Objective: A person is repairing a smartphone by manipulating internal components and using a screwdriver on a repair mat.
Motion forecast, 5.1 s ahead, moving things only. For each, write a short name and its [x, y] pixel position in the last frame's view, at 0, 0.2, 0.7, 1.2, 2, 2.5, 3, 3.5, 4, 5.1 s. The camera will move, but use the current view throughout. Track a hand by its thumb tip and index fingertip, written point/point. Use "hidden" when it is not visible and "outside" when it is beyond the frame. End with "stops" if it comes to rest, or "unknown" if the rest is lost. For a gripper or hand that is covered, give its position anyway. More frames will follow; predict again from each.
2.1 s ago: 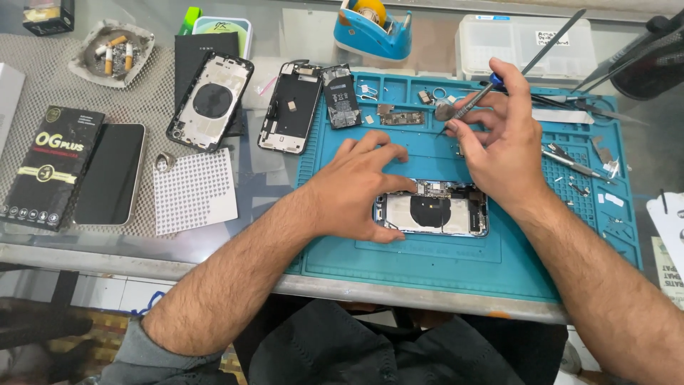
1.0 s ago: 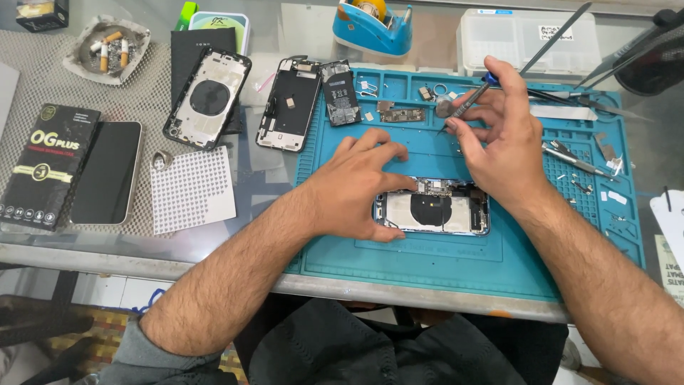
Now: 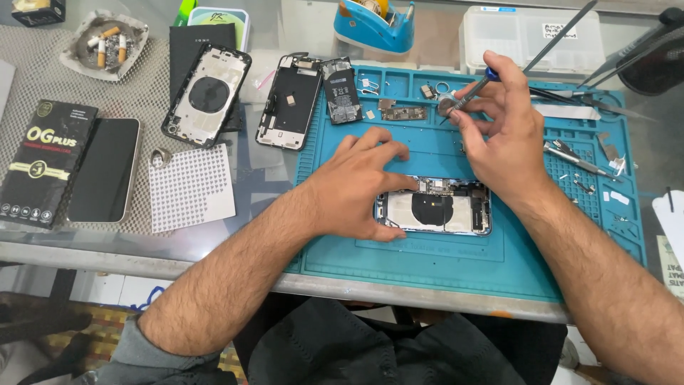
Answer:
blue-capped screwdriver: [469, 97] [470, 98] [493, 115] [488, 154] [483, 158] [472, 168] [472, 170] [476, 167] stops
right hand: [457, 114]/[487, 58] [457, 113]/[489, 59] [472, 140]/[522, 71] [468, 176]/[515, 120] [463, 178]/[499, 125] [456, 181]/[481, 144] [470, 173]/[482, 145] stops

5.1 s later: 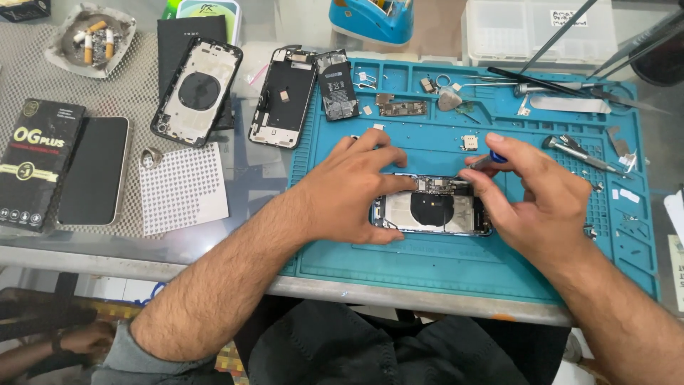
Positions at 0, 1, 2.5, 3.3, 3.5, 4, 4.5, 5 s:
blue-capped screwdriver: [480, 165] [476, 165] [489, 162] [520, 106] [518, 98] [522, 103] stops
gray metal screwdriver: [539, 90] [539, 90] [539, 90] hidden hidden hidden [531, 87] [558, 70]
thin black pry tool: [535, 82] [535, 82] [535, 82] [535, 82] [535, 82] [526, 84] [516, 83] [533, 77]
right hand: [466, 171]/[489, 141] [466, 174]/[489, 136] [471, 172]/[504, 135] [529, 115]/[524, 92] [535, 104]/[523, 91] [543, 93]/[541, 78] [535, 92]/[533, 85] [561, 80]/[562, 58]

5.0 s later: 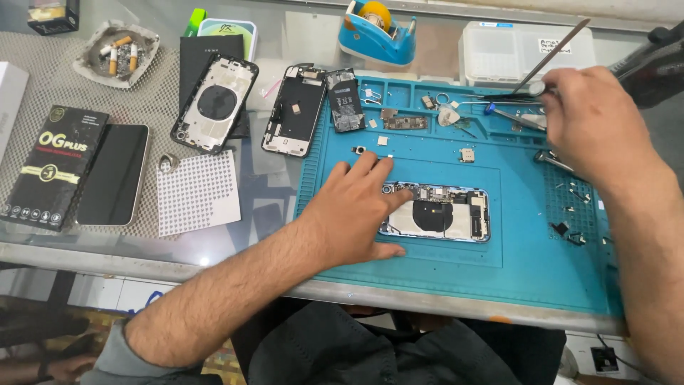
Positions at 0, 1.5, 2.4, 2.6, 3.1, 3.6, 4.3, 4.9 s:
gray metal screwdriver: [547, 91] [595, 45] [609, 62] [613, 60] [600, 65] stops
silver metal screwdriver: [556, 163] [556, 163] [556, 163] [556, 163] [556, 163] [561, 162] [429, 91] [387, 128]
right hand: [550, 99]/[550, 81] [589, 47]/[607, 18] [601, 57]/[636, 21] [599, 64]/[656, 12] [581, 142]/[619, 91] [571, 166]/[569, 157] [441, 113]/[459, 70] [400, 149]/[413, 95]

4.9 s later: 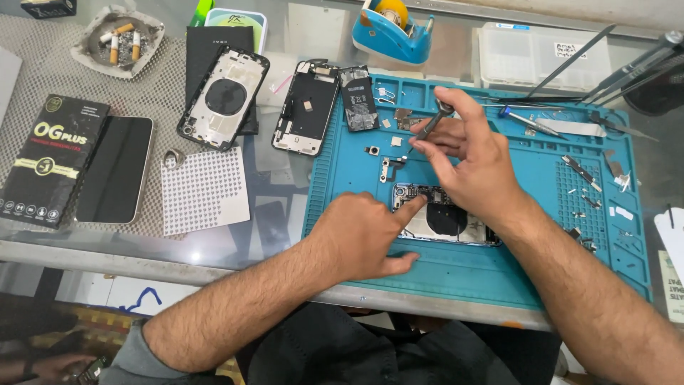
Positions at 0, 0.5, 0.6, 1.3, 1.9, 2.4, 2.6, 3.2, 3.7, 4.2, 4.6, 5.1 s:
silver metal screwdriver: [427, 128] [474, 102] [539, 81] [658, 89] [450, 101] [421, 130] [422, 130] [448, 129] [449, 128] [450, 127] [450, 129] [446, 132]
right hand: [419, 149]/[438, 94] [460, 126]/[505, 54] [507, 108]/[547, 49] [627, 100]/[641, 81] [439, 124]/[476, 52] [418, 150]/[429, 98] [418, 148]/[429, 97] [440, 149]/[465, 86] [440, 147]/[465, 86] [441, 147]/[467, 84] [436, 148]/[436, 124] [438, 147]/[435, 132]

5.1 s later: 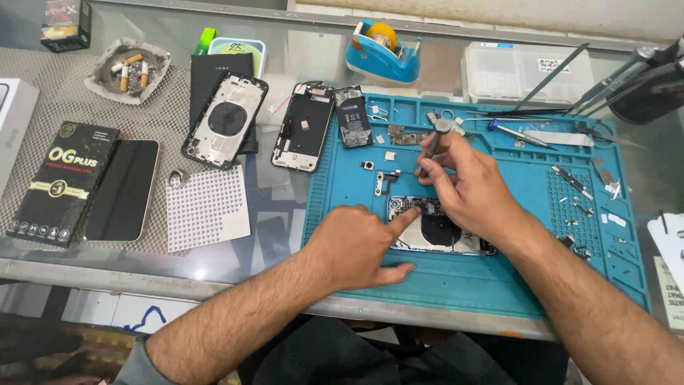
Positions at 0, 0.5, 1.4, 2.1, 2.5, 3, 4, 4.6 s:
silver metal screwdriver: [432, 147] [436, 146] [438, 143] [442, 143] [440, 145] [439, 146] [460, 135] [452, 145]
left hand: [408, 269]/[411, 211] [408, 269]/[411, 211] [409, 268]/[411, 211] [409, 267]/[412, 211] [409, 267]/[412, 210] [409, 267]/[412, 210] [398, 199]/[393, 190] [406, 188]/[408, 173]
right hand: [427, 160]/[424, 146] [430, 160]/[429, 146] [434, 158]/[428, 145] [434, 157]/[432, 142] [432, 159]/[430, 144] [431, 160]/[430, 146] [451, 149]/[453, 124] [446, 159]/[449, 135]

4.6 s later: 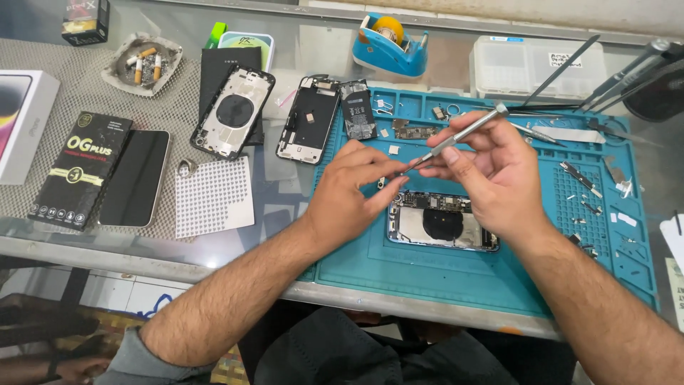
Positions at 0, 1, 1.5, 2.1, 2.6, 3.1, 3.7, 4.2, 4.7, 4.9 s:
silver metal screwdriver: [454, 139] [451, 148] [442, 156] [442, 156] [463, 159] [446, 175] [417, 185] [415, 185] stops
left hand: [407, 182]/[410, 167] [407, 183]/[407, 176] [406, 184]/[408, 174] [408, 188]/[407, 173] [426, 260]/[420, 203] [428, 280]/[419, 204] [429, 281]/[416, 201] [430, 280]/[412, 202] stops
right hand: [447, 153]/[451, 128] [438, 168]/[500, 102] [429, 175]/[467, 119] [428, 174]/[468, 122] [452, 177]/[490, 123] [437, 192]/[466, 145] [417, 200]/[425, 160] [413, 201]/[420, 159] [406, 206]/[413, 169] [405, 207]/[411, 171]

